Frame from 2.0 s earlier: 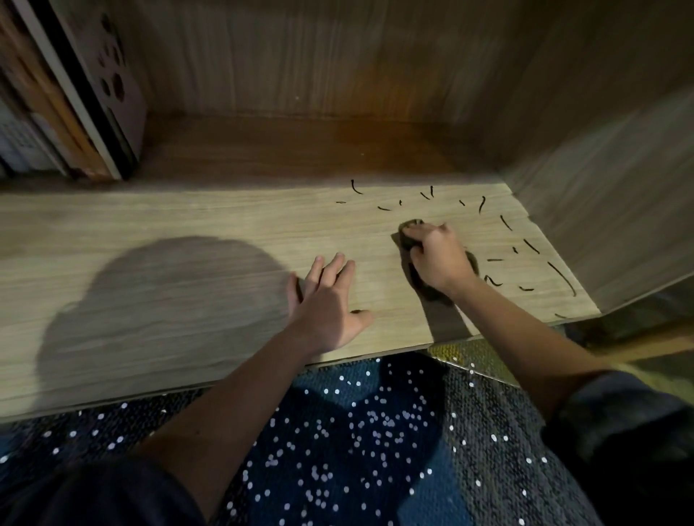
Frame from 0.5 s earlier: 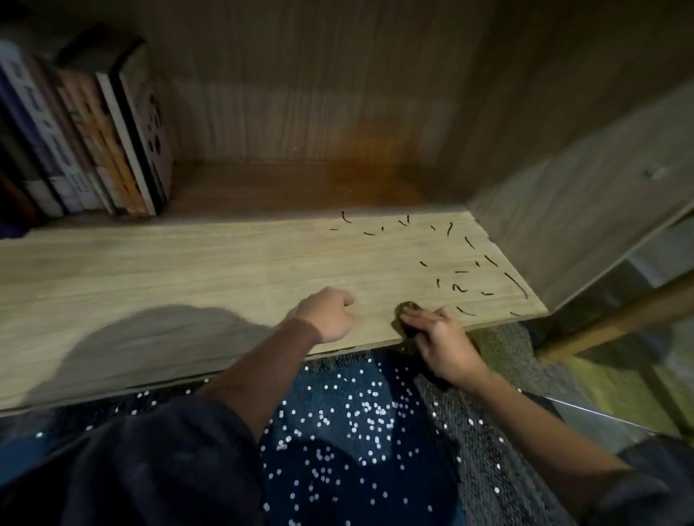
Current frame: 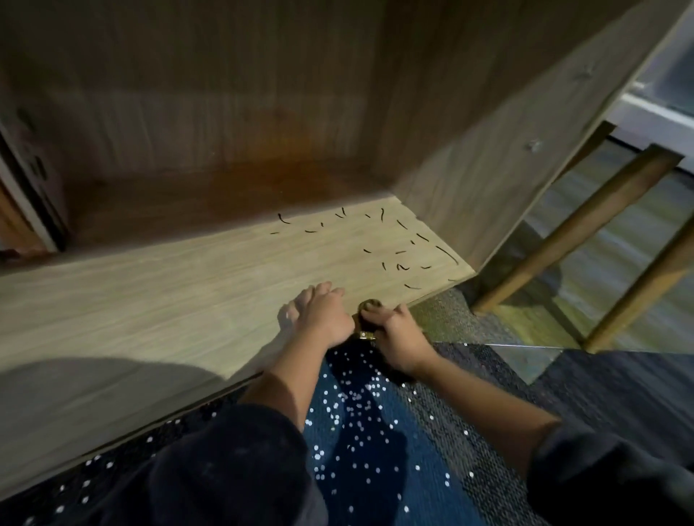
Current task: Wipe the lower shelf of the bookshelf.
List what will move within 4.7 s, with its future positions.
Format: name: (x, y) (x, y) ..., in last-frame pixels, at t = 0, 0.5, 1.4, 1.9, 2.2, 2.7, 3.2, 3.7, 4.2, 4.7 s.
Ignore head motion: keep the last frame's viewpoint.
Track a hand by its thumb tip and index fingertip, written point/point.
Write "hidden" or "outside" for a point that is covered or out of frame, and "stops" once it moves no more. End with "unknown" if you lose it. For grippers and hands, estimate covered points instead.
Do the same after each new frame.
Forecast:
olive-brown cleaning cloth: (377, 331) (404, 319) (447, 299) (436, 302) (440, 299) (414, 301) (433, 287) (434, 300) (446, 283) (437, 275)
left hand: (342, 313)/(341, 279) (374, 306)/(370, 278) (389, 298)/(380, 270) stops
right hand: (379, 330)/(360, 306) (415, 318)/(396, 294) (450, 297)/(437, 274) (434, 291)/(417, 274) (437, 285)/(417, 278) (408, 296)/(388, 289) (432, 276)/(411, 264) (433, 294)/(409, 284) (445, 273)/(423, 263) (433, 267)/(414, 260)

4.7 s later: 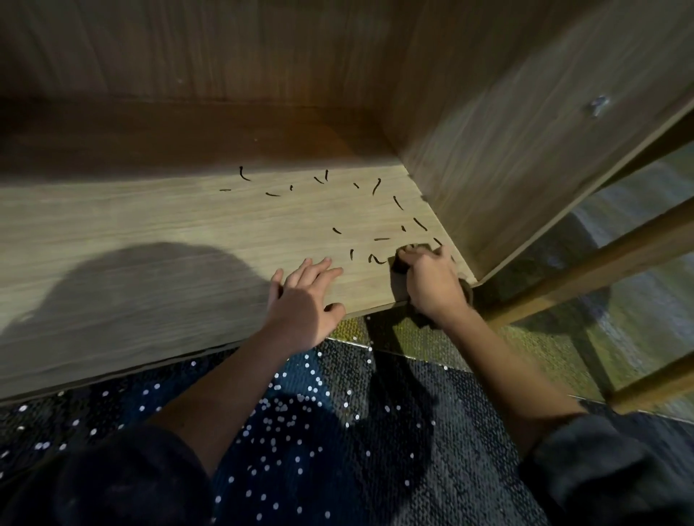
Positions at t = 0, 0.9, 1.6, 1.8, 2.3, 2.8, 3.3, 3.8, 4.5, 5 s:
olive-brown cleaning cloth: (421, 278) (397, 287) (393, 269) (411, 252) (381, 257) (379, 284) (376, 249) (367, 234) (354, 268) (368, 268)
left hand: (345, 298)/(342, 257) (349, 298)/(325, 244) (349, 297)/(325, 243) (348, 297)/(324, 244) (348, 299)/(322, 244) (349, 298)/(321, 243) (336, 283)/(305, 225) (337, 282)/(305, 224) (314, 295)/(301, 243) (379, 252)/(354, 225)
right hand: (417, 266)/(397, 252) (397, 285)/(370, 254) (390, 264)/(364, 240) (407, 243)/(386, 225) (373, 253)/(349, 233) (373, 284)/(347, 258) (371, 238)/(351, 220) (361, 221)/(338, 206) (345, 266)/(320, 242) (417, 258)/(409, 240)

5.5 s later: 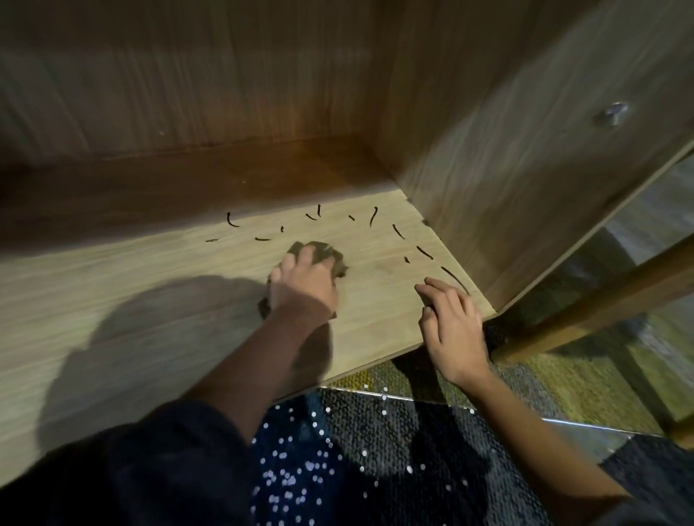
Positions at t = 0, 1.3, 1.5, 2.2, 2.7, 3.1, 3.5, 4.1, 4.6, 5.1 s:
olive-brown cleaning cloth: (310, 271) (301, 303) (371, 340) (421, 316) (441, 300) (448, 305) (438, 293) (432, 297) (422, 278) (423, 275)
left hand: (331, 278)/(330, 247) (320, 312)/(334, 283) (382, 350)/(411, 334) (440, 328)/(465, 297) (460, 316)/(481, 291) (470, 320)/(481, 285) (458, 304)/(472, 277) (441, 305)/(464, 284) (432, 282)/(450, 262) (435, 284)/(447, 259)
right hand: (427, 305)/(416, 285) (450, 365)/(446, 321) (487, 356)/(486, 325) (509, 277)/(520, 269) (506, 277)/(522, 270) (506, 278)/(522, 273) (507, 278)/(517, 272) stops

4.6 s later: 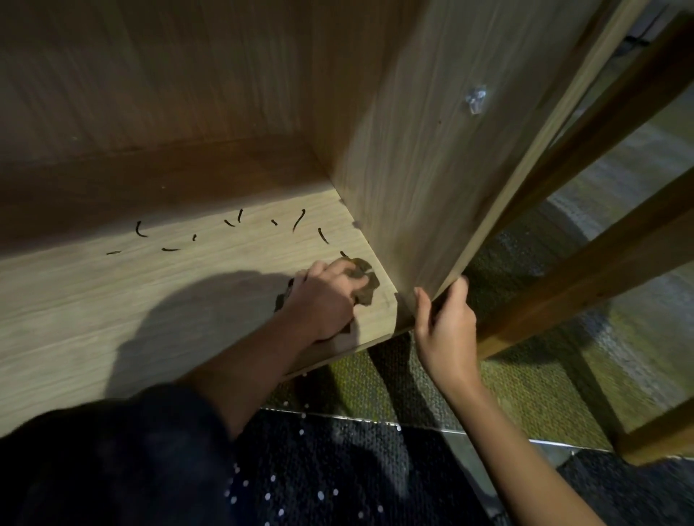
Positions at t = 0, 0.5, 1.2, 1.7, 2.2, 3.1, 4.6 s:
olive-brown cleaning cloth: (342, 286) (342, 283) (347, 304) (341, 284) (355, 289) (339, 246) (338, 246)
left hand: (350, 291)/(374, 268) (353, 293)/(371, 264) (298, 304)/(272, 252) (315, 320)/(279, 254) (315, 320)/(277, 254) (312, 321)/(280, 252) (313, 323)/(284, 241)
right hand: (418, 289)/(432, 277) (418, 286)/(432, 276) (335, 270)/(365, 259) (328, 278)/(313, 257) (348, 278)/(327, 257) (331, 230)/(319, 224) (330, 235)/(318, 221)

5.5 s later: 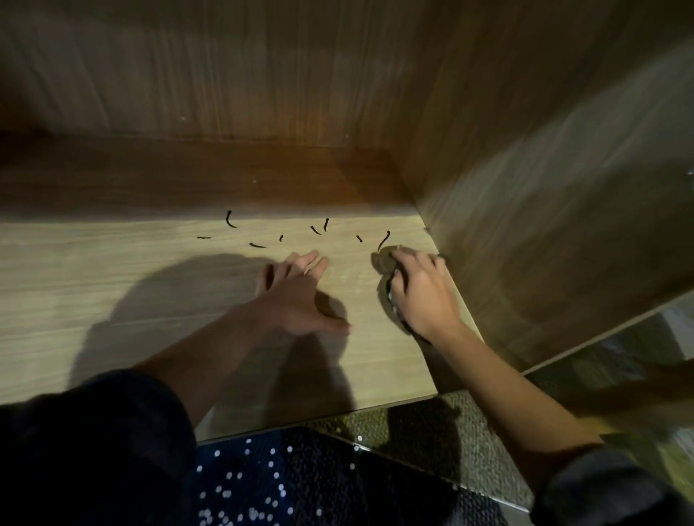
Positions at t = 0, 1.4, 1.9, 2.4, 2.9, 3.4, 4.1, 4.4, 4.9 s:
olive-brown cleaning cloth: (403, 282) (387, 247) (379, 253) (373, 276) (395, 280) (398, 266) (380, 251) (399, 251) (376, 411)
left hand: (352, 325)/(329, 251) (355, 327)/(328, 247) (355, 328)/(330, 247) (355, 326)/(329, 247) (355, 328)/(329, 247) (354, 327)/(328, 246) (353, 327)/(327, 246) (348, 313)/(328, 247) (288, 356)/(304, 313)
right hand: (397, 268)/(395, 244) (384, 236)/(366, 222) (372, 242)/(354, 225) (369, 268)/(348, 245) (392, 275)/(372, 254) (395, 259)/(375, 242) (372, 243)/(353, 228) (394, 237)/(376, 226) (385, 400)/(343, 374)

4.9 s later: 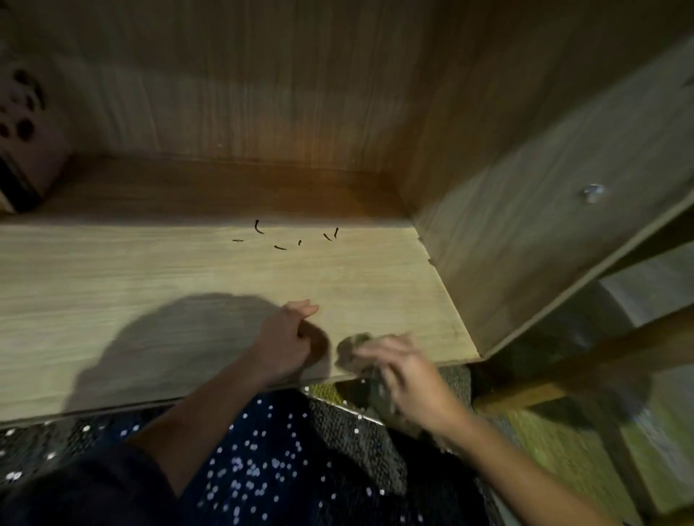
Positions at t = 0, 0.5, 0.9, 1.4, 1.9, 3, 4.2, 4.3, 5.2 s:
olive-brown cleaning cloth: (377, 374) (374, 370) (448, 313) (406, 234) (333, 312) (315, 252) (317, 247) (310, 264) (316, 248)
left hand: (307, 333)/(319, 301) (339, 340)/(335, 307) (362, 312)/(350, 276) (362, 302)/(334, 251) (268, 284)/(291, 268) (289, 294)/(253, 252) stops
right hand: (384, 366)/(351, 345) (386, 355)/(363, 327) (421, 306)/(434, 280) (391, 231)/(398, 215) (326, 325)/(305, 303) (305, 244)/(295, 230) (306, 241)/(292, 231) (304, 257)/(284, 242) (308, 241)/(291, 229)

